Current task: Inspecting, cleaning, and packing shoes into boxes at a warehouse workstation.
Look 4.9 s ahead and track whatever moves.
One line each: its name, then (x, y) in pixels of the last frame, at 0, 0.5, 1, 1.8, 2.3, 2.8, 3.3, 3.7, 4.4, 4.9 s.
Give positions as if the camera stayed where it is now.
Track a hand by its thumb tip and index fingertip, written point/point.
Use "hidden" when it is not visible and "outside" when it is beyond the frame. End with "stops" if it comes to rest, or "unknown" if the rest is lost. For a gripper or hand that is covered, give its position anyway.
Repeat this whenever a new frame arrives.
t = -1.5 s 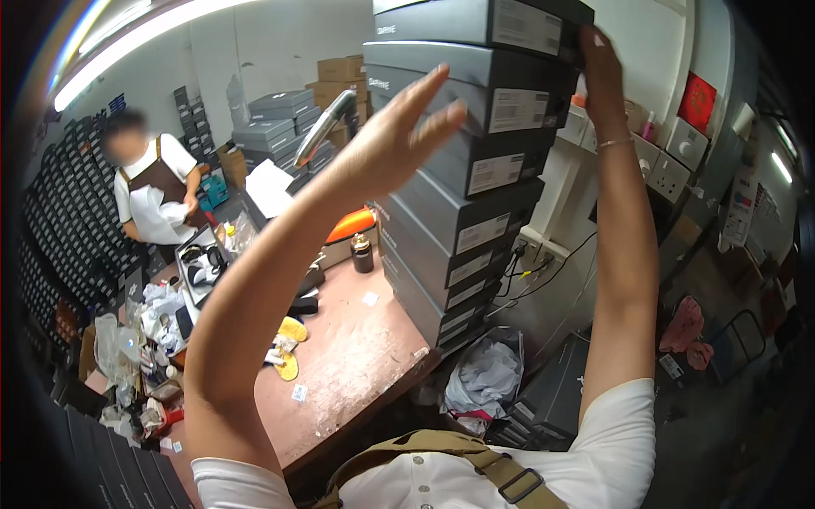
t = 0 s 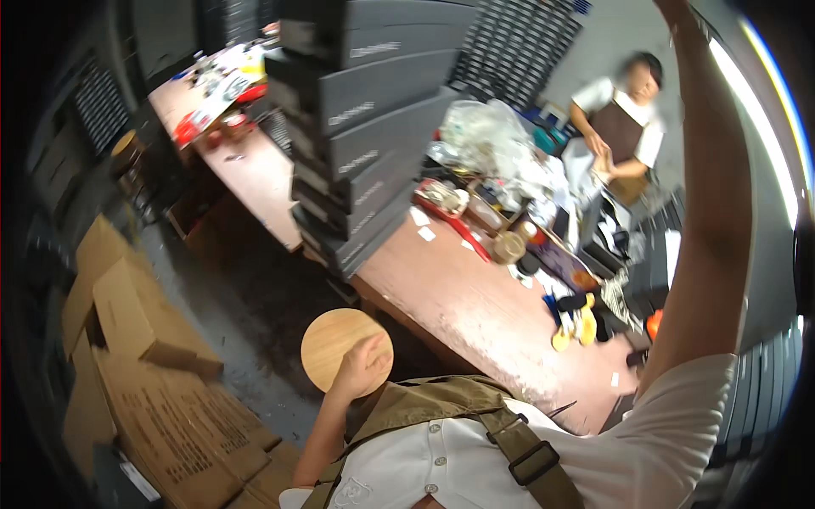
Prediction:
dark gray shoe box base: hidden (507, 356) (478, 334) (491, 320) (493, 311) stops
dark gray shoe box lid: hidden (498, 318) (472, 332) (413, 277) stops
black heeled loafer: hidden hidden hidden hidden hidden (498, 321) (517, 297) (493, 297) (477, 354) (510, 339)
white translucent shoe bag: hidden hidden hidden (495, 327) (492, 321) (497, 316) (518, 287) (495, 291) (479, 350) (512, 337)
left hand: (392, 356)/(383, 335) (456, 292)/(483, 291) (455, 323)/(453, 326) (440, 291)/(447, 263) (470, 334)/(475, 322) (469, 362)/(473, 337) (503, 313)/(512, 324) (469, 297)/(482, 304) (448, 335)/(457, 334) (449, 261)/(452, 258)

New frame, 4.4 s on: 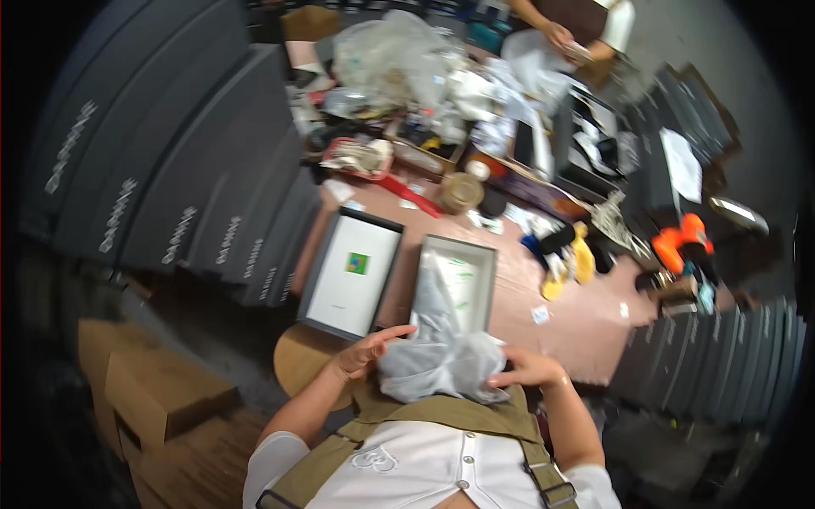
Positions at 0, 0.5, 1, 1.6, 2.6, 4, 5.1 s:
black heeled loafer: (439, 366) (478, 332) (489, 311) (418, 340) (406, 348) (409, 345) (397, 319)
white translucent shoe bag: (439, 364) (479, 332) (331, 198) (345, 211) stops
crumpled white paper wad: hidden hidden (490, 304) hidden (476, 264) stops
left hand: (395, 359)/(416, 334) (372, 263)/(380, 248) (329, 256)/(329, 239) (395, 290)/(420, 294) (388, 293)/(413, 305) (392, 291)/(416, 305) (366, 271)/(395, 276)
right hand: (488, 386)/(475, 360) (532, 347)/(521, 339) (507, 344)/(508, 327) (428, 336)/(430, 326) (403, 339)/(404, 334) (411, 335)/(412, 336) (464, 320)/(465, 299)

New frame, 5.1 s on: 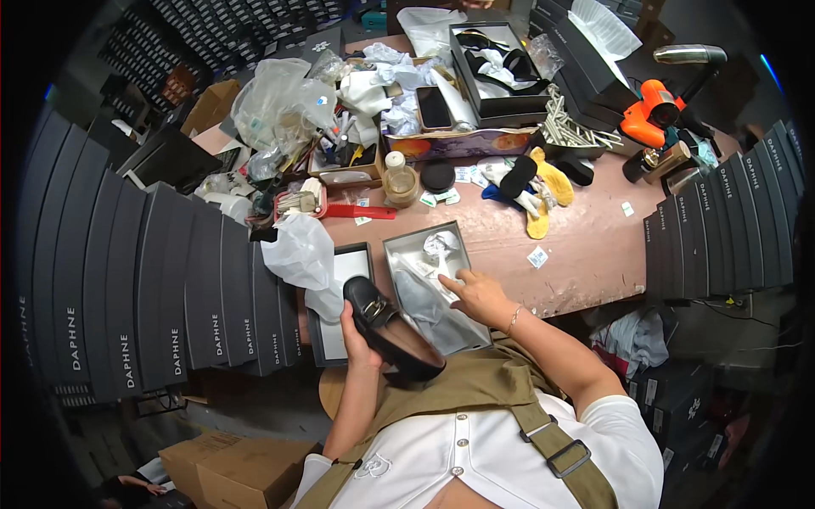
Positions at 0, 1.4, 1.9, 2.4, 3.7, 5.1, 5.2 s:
black heeled loafer: (391, 331) (413, 386) (432, 393) (438, 383) (418, 350) (425, 338) (432, 339)
crumpled white paper wad: (441, 244) (441, 244) (441, 244) (441, 244) (441, 244) (430, 352) (442, 357)
white toe insert: (441, 275) (436, 282) (436, 282) (436, 282) (435, 365) hidden hidden
left hand: (343, 303)/(373, 294) (379, 460)/(354, 414) (390, 476)/(397, 419) (402, 470)/(403, 418) (375, 332)/(410, 317) (420, 330)/(417, 321) (426, 330)/(421, 319)
right hand: (450, 306)/(442, 286) (437, 447)/(387, 423) (479, 458)/(399, 443) (436, 423)/(407, 420) (459, 379)/(462, 375) (445, 365)/(425, 347) (461, 370)/(437, 353)

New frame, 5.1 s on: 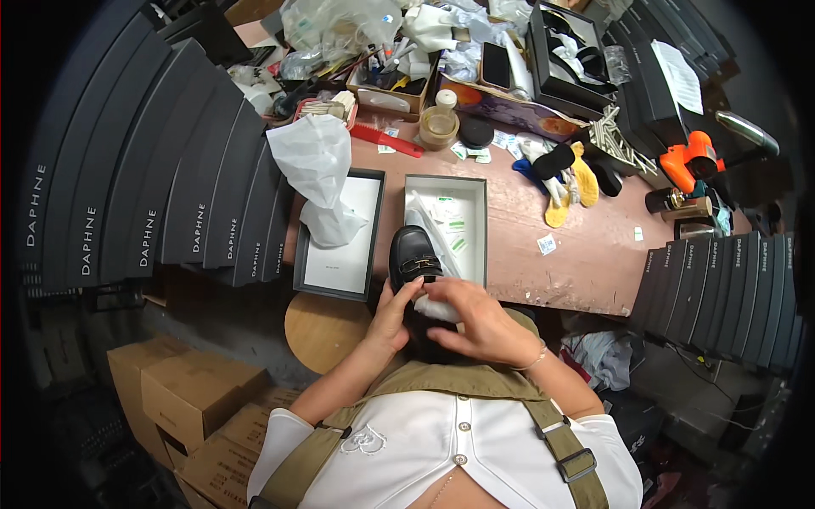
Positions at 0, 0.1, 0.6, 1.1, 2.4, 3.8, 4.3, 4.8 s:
black heeled loafer: (422, 290) (429, 293) (432, 294) (434, 292) (374, 256) (401, 272) (401, 293) (410, 294)
left hand: (420, 280)/(417, 270) (427, 282)/(422, 269) (424, 285)/(420, 269) (424, 287)/(422, 273) (380, 231)/(421, 224) (330, 244)/(360, 229) (382, 312)/(349, 230) (441, 259)/(436, 234)
right hand: (442, 325)/(430, 299) (456, 334)/(439, 309) (453, 323)/(445, 293) (456, 314)/(457, 309) (415, 338)/(420, 306) (475, 261)/(431, 264) (435, 263)/(416, 259) (549, 160)/(579, 155)

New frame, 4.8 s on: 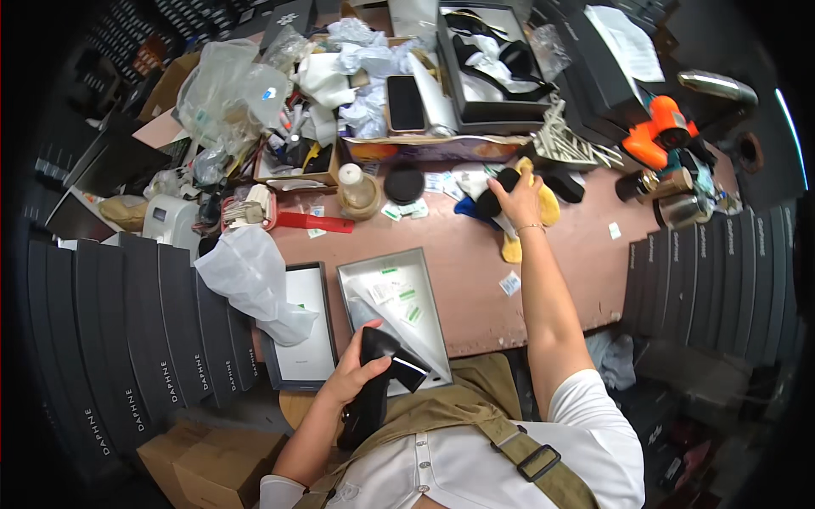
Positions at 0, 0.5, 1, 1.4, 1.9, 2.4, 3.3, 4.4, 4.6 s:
black heeled loafer: (373, 384) (343, 310) (344, 406) (337, 437) (331, 500) (308, 429) (245, 422) stops
black heeled loafer: hidden hidden hidden hidden hidden hidden (341, 347) (339, 371) (358, 380)
white translucent shoe bag: (388, 324) (388, 324) (388, 324) (388, 324) (388, 324) (388, 324) (338, 371) (341, 414) (346, 411)
black oval polishing sponge: (498, 191) (412, 182) (373, 338) (382, 394) (391, 404) (423, 318) (478, 255) stops
left hand: (386, 357)/(380, 322) (336, 289)/(342, 278) (353, 335)/(348, 329) (326, 343)/(331, 338) (326, 390)/(343, 355) (282, 341)/(298, 321) (305, 340)/(317, 325) (263, 345)/(280, 325) (230, 335)/(248, 319)
right hand: (492, 186)/(525, 167) (423, 196)/(415, 175) (385, 342)/(375, 333) (391, 388)/(382, 380) (386, 390)/(374, 383) (426, 333)/(420, 315) (376, 369)/(365, 356) (393, 396)/(382, 362) (422, 412)/(411, 368)

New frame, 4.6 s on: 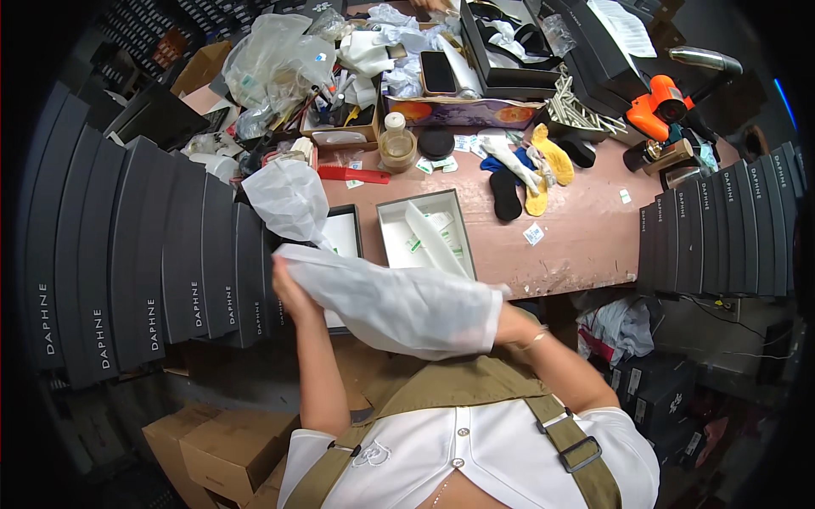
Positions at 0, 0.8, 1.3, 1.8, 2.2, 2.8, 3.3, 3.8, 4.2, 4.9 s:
black heeled loafer: (395, 305) (423, 301) (385, 303) (412, 318) (377, 301) (355, 292) (405, 329) (445, 378) (441, 391) (443, 394)
white translucent shoe bag: (392, 305) (431, 255) stops
left hand: (267, 261)/(286, 250) (378, 261)/(415, 260) (336, 272)/(381, 272) (363, 279)/(394, 267) (322, 270)/(367, 265) (311, 346)/(339, 236) (392, 403)/(378, 329) (419, 503)/(415, 496) stops
right hand: (458, 337)/(447, 295) (432, 307)/(426, 289) (439, 282)/(442, 273) (404, 305)/(406, 300) (445, 270)/(442, 257) (425, 285)/(350, 276) (430, 319)/(383, 306) (483, 481)/(426, 466) (527, 454)/(420, 456) (513, 464)/(421, 460)

